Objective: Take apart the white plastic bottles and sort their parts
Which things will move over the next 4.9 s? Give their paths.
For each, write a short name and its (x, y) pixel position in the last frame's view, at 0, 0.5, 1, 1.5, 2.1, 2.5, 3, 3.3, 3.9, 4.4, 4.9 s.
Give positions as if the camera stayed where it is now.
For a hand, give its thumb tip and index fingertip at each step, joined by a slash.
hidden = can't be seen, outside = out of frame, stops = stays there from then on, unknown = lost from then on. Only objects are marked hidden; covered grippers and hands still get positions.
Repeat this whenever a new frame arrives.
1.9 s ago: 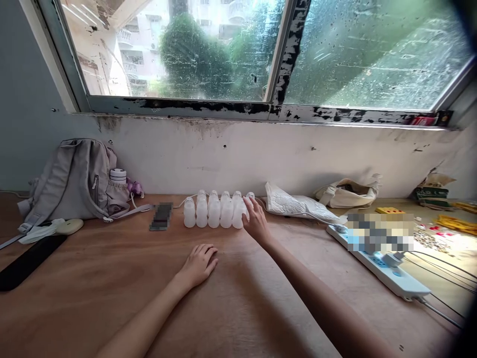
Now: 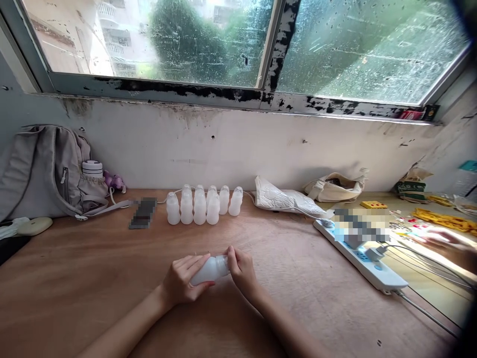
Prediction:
white plastic bottle: (207, 271) (208, 271) (206, 270) (196, 262) (195, 261) (197, 262) (208, 269) (214, 280) (199, 277) stops
clear plastic bottle cap: (227, 265) (228, 264) (229, 261) (271, 233) (269, 234) stops
white plastic screw ring: hidden hidden hidden (209, 255) (208, 254) (209, 255) (222, 260) (230, 266) (214, 252) stops
clear silicone nipple: hidden hidden hidden (216, 252) (215, 250) (216, 251) (217, 248) (218, 247) (219, 243) stops
left hand: (209, 283)/(212, 256) (212, 283)/(213, 256) (208, 280)/(209, 255) (199, 269)/(199, 248) (198, 269)/(198, 247) (201, 271)/(201, 248) (213, 284)/(211, 256) (222, 299)/(221, 287) (201, 272)/(215, 273) (203, 269)/(215, 269) (206, 268)/(215, 272)
right hand: (229, 247)/(224, 262) (227, 244)/(225, 260) (236, 240)/(231, 256) (264, 226)/(272, 227) (265, 236)/(273, 226) (263, 229)/(269, 223) (211, 260)/(218, 261) (219, 260)/(228, 272) (225, 246)/(222, 243) (223, 251)/(220, 244) (221, 257)/(217, 247)

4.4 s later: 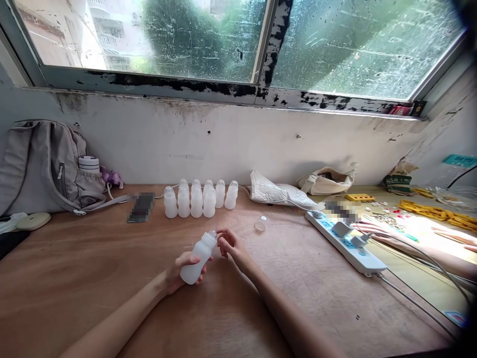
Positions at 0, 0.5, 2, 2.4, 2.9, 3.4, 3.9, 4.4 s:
white plastic bottle: (196, 262) (198, 262) (230, 216) (223, 208) stops
clear silicone nipple: (214, 233) (217, 233) (216, 238) (216, 238) (216, 238) (216, 240) (215, 244) (216, 244)
left hand: (199, 257)/(211, 257) (202, 256)/(211, 259) (196, 247)/(192, 232) (196, 249)/(195, 235) (197, 251)/(198, 238) (200, 253)/(202, 240) (216, 252)/(218, 241) (216, 254)/(216, 242)
right hand: (218, 240)/(215, 234) (216, 245)/(212, 237) (229, 221)/(234, 210) (225, 220)/(227, 211) (224, 216)/(226, 210) (216, 242)/(215, 238) (219, 244)/(215, 242) (219, 245)/(214, 243)

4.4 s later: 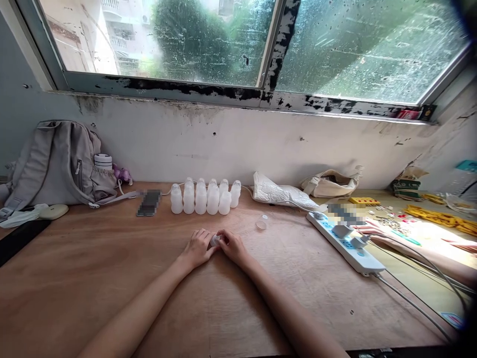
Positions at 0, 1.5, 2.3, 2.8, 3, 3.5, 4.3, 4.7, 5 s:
white plastic bottle: (212, 203) (212, 203) (212, 212) (211, 244) (212, 244) (198, 231) (201, 232) (219, 254) (219, 256)
clear plastic bottle cap: hidden hidden (225, 201) (226, 235) (227, 237) (259, 219) (252, 220) stops
white plastic screw ring: (214, 242) (180, 221) stops
white plastic screw ring: hidden hidden hidden hidden hidden (208, 217) (211, 219) (231, 237) (233, 239)
clear silicone nipple: (218, 239) (219, 224) stops
left hand: (218, 248)/(219, 236) (182, 222)/(177, 215) (197, 228)/(190, 211) (211, 252)/(215, 231) (214, 255)/(216, 234) (201, 230)/(205, 227) (205, 233)/(207, 228) (228, 256)/(223, 258) (224, 255)/(223, 260)
right hand: (221, 240)/(217, 237) (221, 206)/(223, 193) (218, 204)/(222, 199) (227, 224)/(230, 237) (232, 224)/(230, 238) (252, 214)/(258, 210) (246, 218)/(247, 212) (223, 229)/(229, 239) (226, 230)/(235, 241)

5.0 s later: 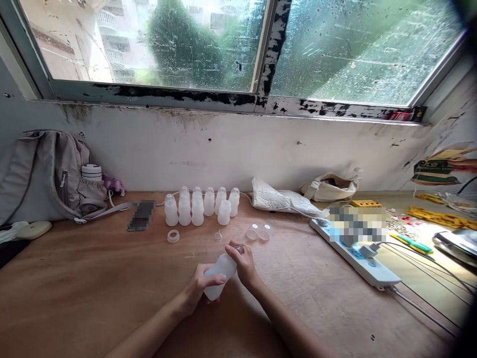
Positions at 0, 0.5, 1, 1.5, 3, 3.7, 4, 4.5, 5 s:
white plastic bottle: (218, 276) (217, 280) (211, 281) (206, 259) (202, 261) (198, 253) (198, 241) (200, 240) (210, 219)
white plastic screw ring: (234, 256) (236, 258) (233, 263) (220, 249) (219, 250) (226, 242) (221, 256) stops
clear silicone nipple: hidden hidden hidden hidden (225, 248) (231, 240) (222, 252) stops
left hand: (224, 276)/(224, 282) (219, 277)/(226, 284) (211, 268)/(228, 291) (208, 267)/(207, 244) (208, 267)/(208, 265) (202, 255)/(204, 254) (196, 245)/(199, 232) (202, 252)/(198, 236) (186, 235)/(189, 232)
right hand: (226, 245)/(236, 258) (227, 249)/(236, 264) (225, 257)/(226, 263) (219, 247)/(220, 250) (227, 243)/(229, 248) (234, 240)/(233, 237) (225, 250)/(221, 248) (210, 229)/(211, 228) (215, 212)/(214, 212)

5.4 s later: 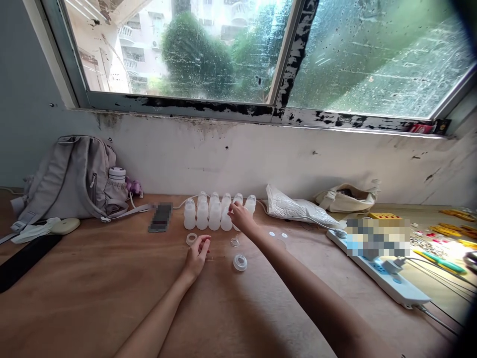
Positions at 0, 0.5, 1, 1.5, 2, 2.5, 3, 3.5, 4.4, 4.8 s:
white plastic screw ring: (240, 263) (238, 264) (226, 260) (228, 260) (227, 259) (215, 247) (205, 238) stops
clear silicone nipple: (240, 261) (235, 259) (229, 258) (231, 257) (232, 257) (249, 244) (248, 243) (244, 243) stops
left hand: (209, 240)/(211, 238) (217, 248)/(218, 247) (227, 268)/(231, 253) (229, 268)/(233, 254) (225, 266)/(228, 252) (214, 251)/(213, 240) (202, 244)/(200, 232) (206, 247)/(206, 238) (234, 242)/(231, 235) (234, 240)/(231, 233)
right hand: (230, 213)/(228, 212) (238, 260)/(236, 255) (231, 261)/(229, 257) (233, 262)/(230, 257) (234, 262)/(230, 255) (247, 244)/(246, 240) (250, 244)/(246, 238) (245, 244)/(241, 239) stops

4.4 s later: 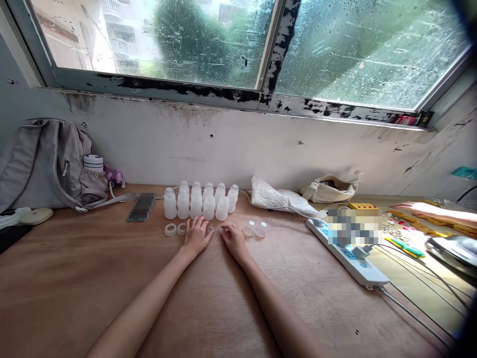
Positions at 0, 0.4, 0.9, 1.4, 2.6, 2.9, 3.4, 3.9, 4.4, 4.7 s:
white plastic bottle: (196, 206) (196, 206) (196, 208) (203, 229) (208, 258) (208, 259) (209, 259) (212, 255) (207, 265) (197, 278)
clear plastic bottle cap: hidden hidden hidden hidden (221, 250) (221, 251) (221, 251) (224, 246) (224, 247) (239, 237)
left hand: (212, 231)/(210, 224) (213, 229)/(210, 222) (202, 200)/(201, 192) (207, 222)/(205, 212) (212, 266)/(209, 250) (214, 265)/(209, 250) (213, 266)/(210, 249) (216, 263)/(212, 245) (217, 263)/(215, 260) (209, 256)/(214, 269)
right hand: (222, 232)/(220, 229) (221, 232)/(220, 228) (224, 232)/(222, 227) (224, 233)/(220, 225) (219, 238)/(224, 252) (224, 238)/(222, 252) (223, 235)/(227, 251) (226, 232)/(231, 248) (225, 233)/(225, 248) (243, 225)/(239, 235)

